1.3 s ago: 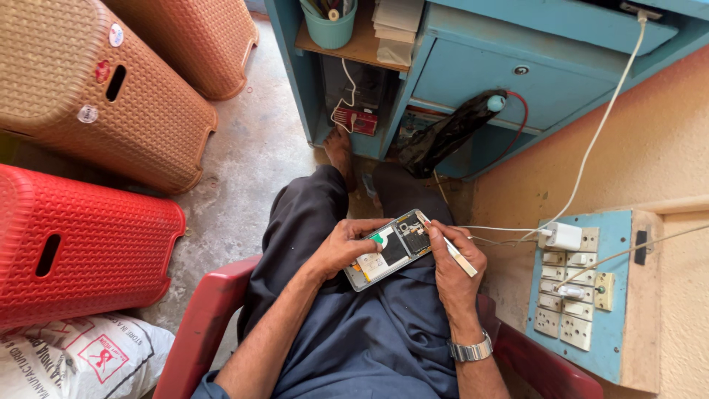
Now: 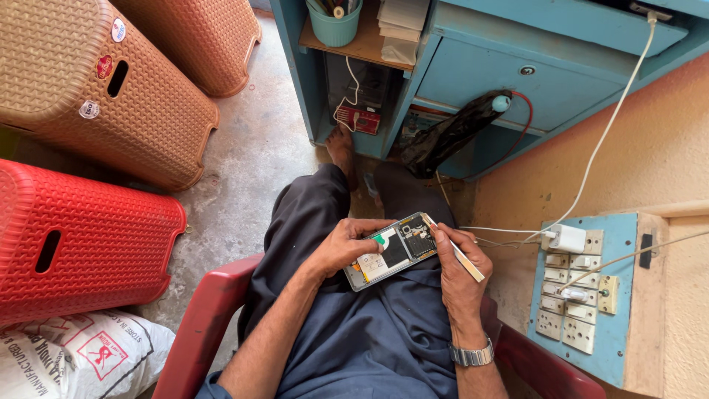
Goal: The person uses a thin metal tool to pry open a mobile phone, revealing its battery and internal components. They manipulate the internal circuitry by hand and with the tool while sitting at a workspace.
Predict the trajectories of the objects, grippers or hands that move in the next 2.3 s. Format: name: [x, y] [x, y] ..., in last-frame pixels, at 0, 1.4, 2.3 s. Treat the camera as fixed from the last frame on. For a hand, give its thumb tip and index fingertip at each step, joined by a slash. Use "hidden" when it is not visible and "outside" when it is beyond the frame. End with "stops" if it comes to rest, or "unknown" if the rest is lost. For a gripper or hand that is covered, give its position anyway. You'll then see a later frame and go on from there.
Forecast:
left hand: [377, 251]/[396, 225] [367, 250]/[384, 224] [410, 219]/[406, 217]

